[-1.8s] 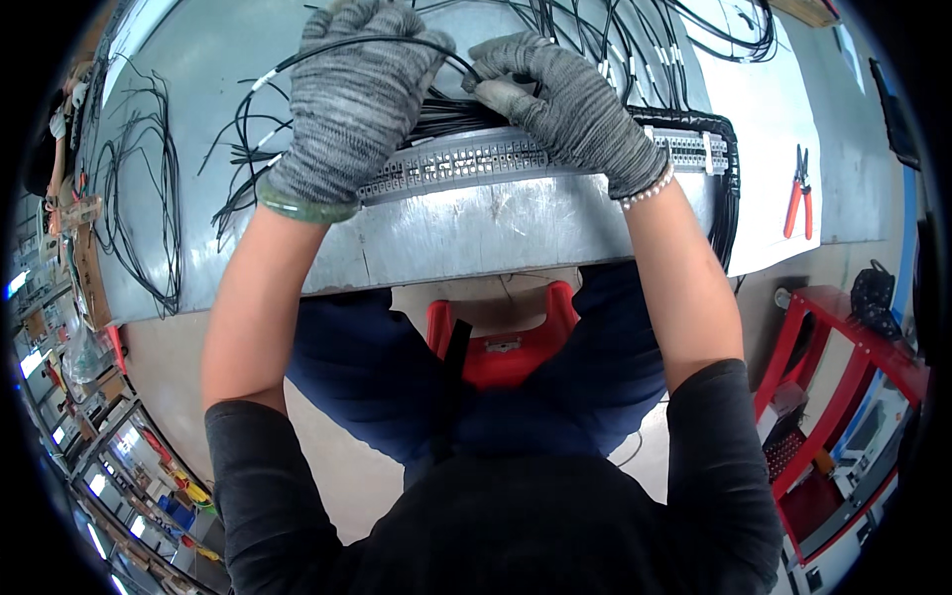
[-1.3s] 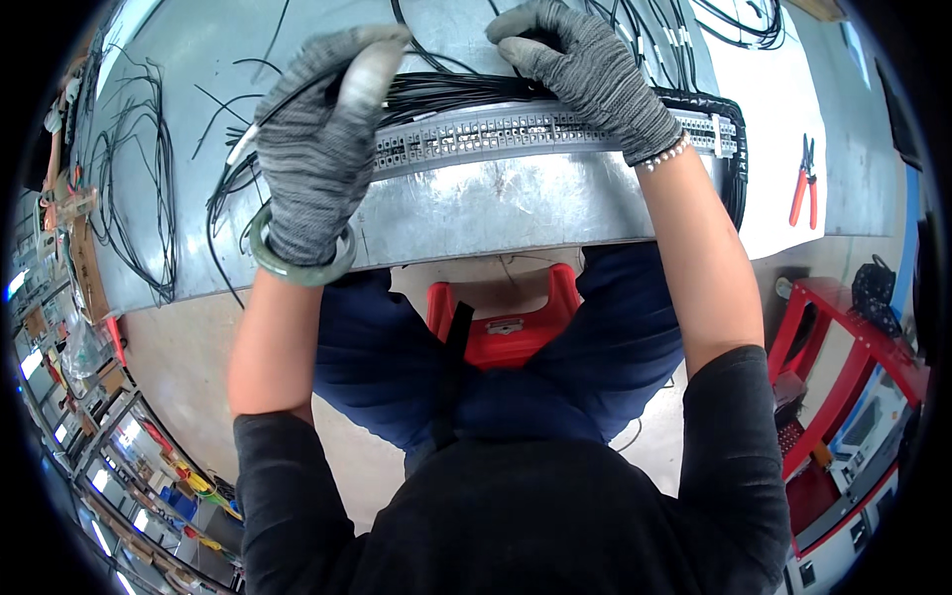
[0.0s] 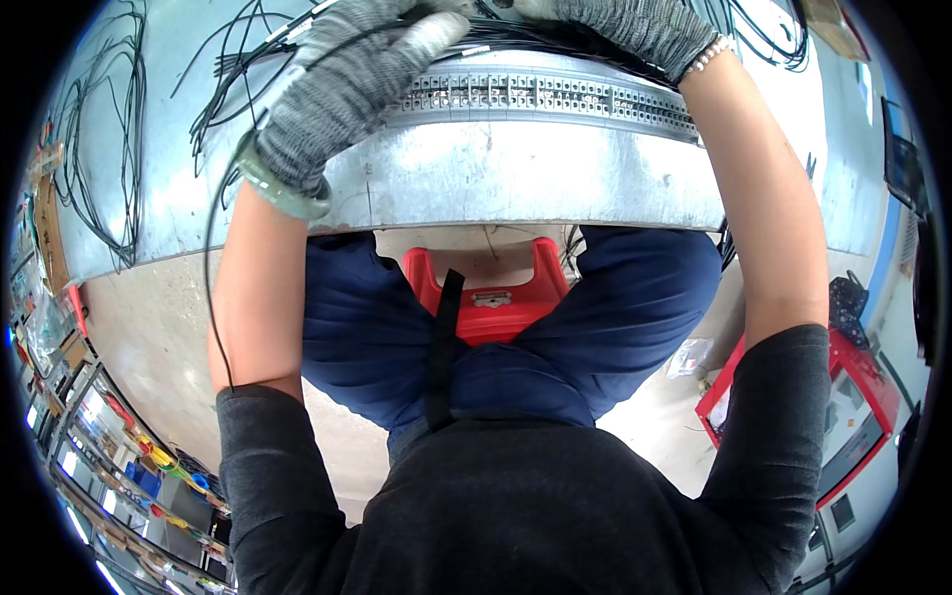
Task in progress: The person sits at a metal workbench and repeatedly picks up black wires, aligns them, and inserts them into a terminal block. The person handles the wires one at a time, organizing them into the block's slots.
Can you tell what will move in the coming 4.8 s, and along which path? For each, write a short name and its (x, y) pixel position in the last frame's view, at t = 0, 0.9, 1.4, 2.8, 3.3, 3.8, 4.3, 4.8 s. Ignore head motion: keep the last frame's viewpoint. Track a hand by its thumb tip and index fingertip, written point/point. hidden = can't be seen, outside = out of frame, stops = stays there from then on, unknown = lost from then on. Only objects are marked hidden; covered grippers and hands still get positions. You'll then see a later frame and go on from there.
bundle of black wires: (498, 36) (473, 38) (467, 42) (549, 49) (599, 41) (591, 47) (559, 52) (566, 46)
black wire with white label: (260, 122) (224, 109) (271, 72) hidden hidden hidden hidden hidden
left hand: (454, 20)/(474, 4) (436, 10)/(440, 14) (438, 19)/(437, 26) (513, 56)/(500, 40) unknown
right hand: (521, 3)/(511, 3) outside/(494, 13) outside outside/(629, 0) outside unknown

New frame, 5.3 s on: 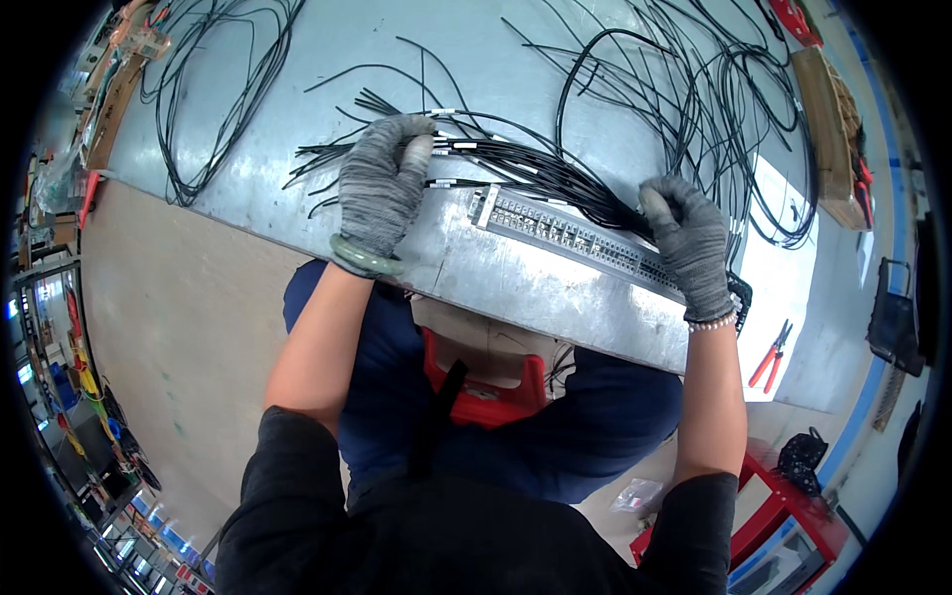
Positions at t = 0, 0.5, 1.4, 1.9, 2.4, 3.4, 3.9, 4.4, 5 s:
bundle of black wires: (573, 178) (544, 174) (633, 220) (628, 221) (621, 219) (588, 202) (559, 190) (596, 202) (595, 200)
black wire with white label: hidden hidden (697, 222) (716, 203) (710, 206) (684, 174) (537, 35) (456, 182) (463, 161)
left hand: (427, 138)/(427, 128) (468, 137)/(476, 114) (619, 207)/(615, 197) (622, 204)/(611, 200) (626, 197)/(614, 195) (619, 173)/(600, 187) (563, 166)/(572, 161) (597, 176)/(592, 158) (603, 155)/(579, 134)
right hand: (643, 192)/(644, 188) (586, 109)/(593, 113) (753, 213)/(736, 208) (757, 201)/(746, 190) (760, 201)/(750, 193) (645, 189)/(642, 179) (601, 187)/(605, 170) (622, 177)/(615, 171) (628, 164)/(627, 159)

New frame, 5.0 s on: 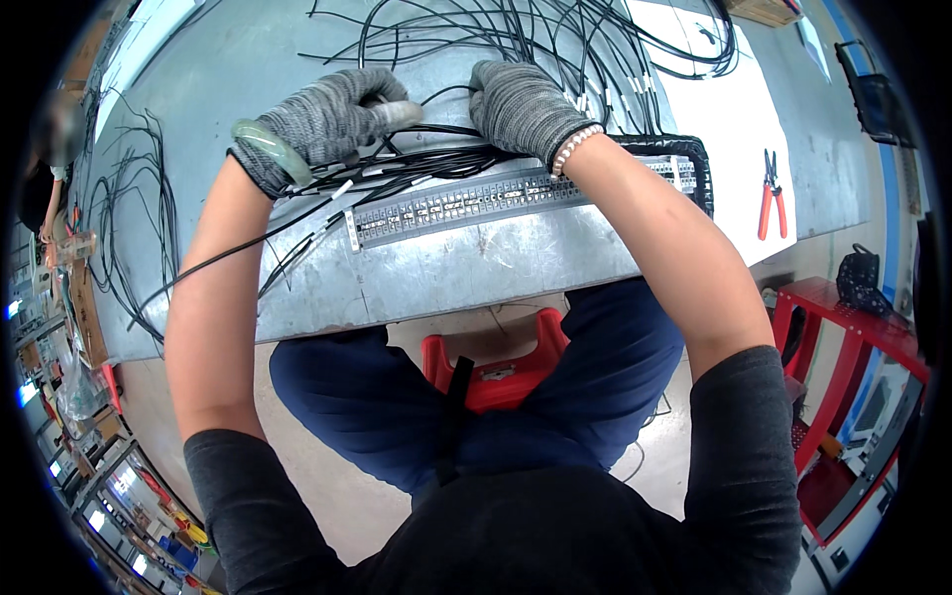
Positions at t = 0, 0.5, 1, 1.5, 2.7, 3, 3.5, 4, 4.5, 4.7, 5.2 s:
bundle of black wires: (446, 161) (446, 161) (454, 151) (474, 152) (487, 154) (481, 155) (489, 150) (498, 147) (496, 151) (498, 152) (504, 152)
left hand: (420, 116)/(400, 109) (388, 130)/(380, 108) (364, 152)/(358, 133) outside (495, 101)/(478, 114) (496, 106)/(487, 118) (494, 107)/(484, 114) (509, 95)/(492, 104) (501, 100)/(499, 105) (522, 110)/(520, 115) (524, 123)/(503, 114)
right hand: (478, 98)/(480, 92) (452, 94)/(453, 89) (568, 23)/(552, 33) (515, 17)/(502, 24) (503, 131)/(519, 130) (503, 139)/(519, 135) (526, 85)/(535, 100) (523, 86)/(520, 99) (521, 81)/(518, 97) (514, 68)/(514, 81) outside

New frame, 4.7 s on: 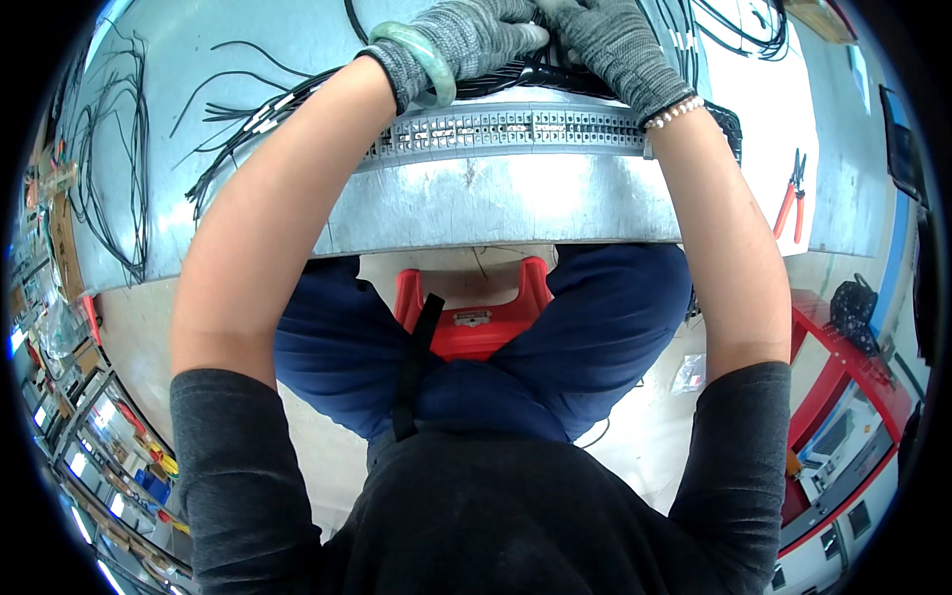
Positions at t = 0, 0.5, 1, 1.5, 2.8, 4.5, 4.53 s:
bundle of black wires: (506, 74) (512, 78) (534, 76) (537, 57) (512, 44) (529, 33) (527, 33)
black spiral wrap strip: (354, 21) (354, 21) (354, 21) (450, 94) (490, 103) (282, 21) (277, 22)
left hand: (541, 35)/(539, 42) (541, 51)/(519, 40) (512, 80)/(501, 66) (525, 58)/(502, 57) (524, 31)/(498, 47) (509, 43)/(495, 28) (504, 45)/(490, 29)
right hand: outside/(537, 4) outside (566, 82)/(571, 67) (567, 69)/(570, 51) (533, 76)/(538, 56) (573, 55)/(580, 29) (570, 55)/(577, 29)

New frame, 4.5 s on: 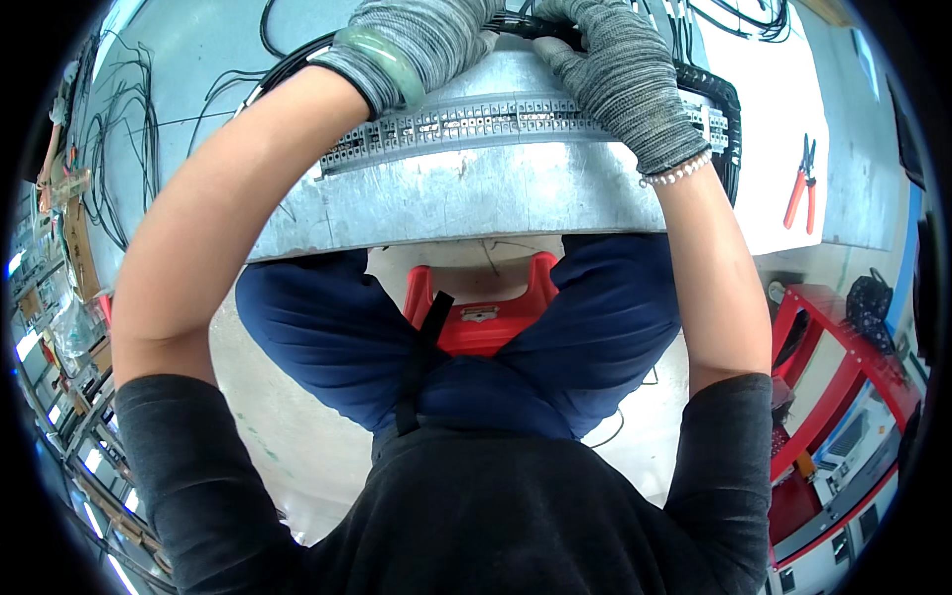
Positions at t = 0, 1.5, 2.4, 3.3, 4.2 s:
bundle of black wires: (506, 24) (499, 66) (503, 70) (472, 70) (449, 60)
black spiral wrap strip: (266, 33) (289, 57) (289, 57) (272, 56) (491, 239)
left hand: (487, 38)/(474, 23) (471, 75)/(459, 62) (477, 74)/(465, 61) (463, 81)/(452, 74) (475, 55)/(460, 69)
right hand: (553, 43)/(559, 17) (500, 15)/(502, 13) (506, 32)/(516, 32) (469, 75)/(480, 54) (489, 85)/(477, 72)

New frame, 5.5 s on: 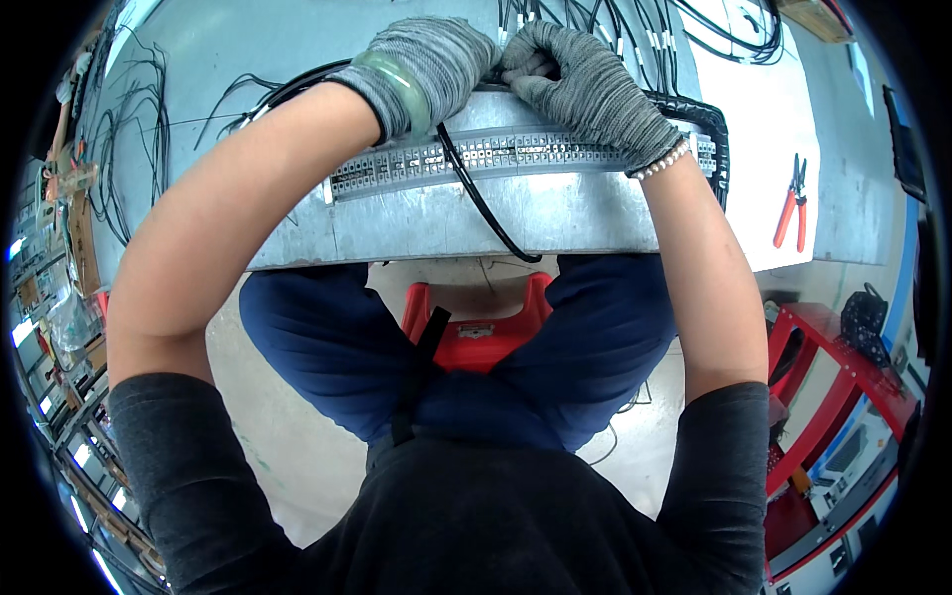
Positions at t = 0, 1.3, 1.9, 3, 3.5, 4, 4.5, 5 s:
bundle of black wires: (494, 82) (436, 72) (441, 99) (469, 99) (451, 97) (412, 105) (441, 100) (413, 103)
black spiral wrap strip: (479, 201) (288, 150) hidden (309, 29) (299, 35) (315, 29) outside (362, 40)
left hand: (458, 83)/(465, 66) (421, 63)/(455, 54) (447, 92)/(443, 82) (460, 101)/(459, 88) (440, 101)/(439, 89) outside (427, 87)/(433, 73) (270, 17)/outside
right hand: (517, 86)/(516, 67) (484, 84)/(484, 73) (485, 97)/(491, 86) (486, 73)/(502, 71) (480, 97)/(475, 92) (472, 98)/(465, 94) (483, 94)/(474, 94) (484, 95)/(487, 91)

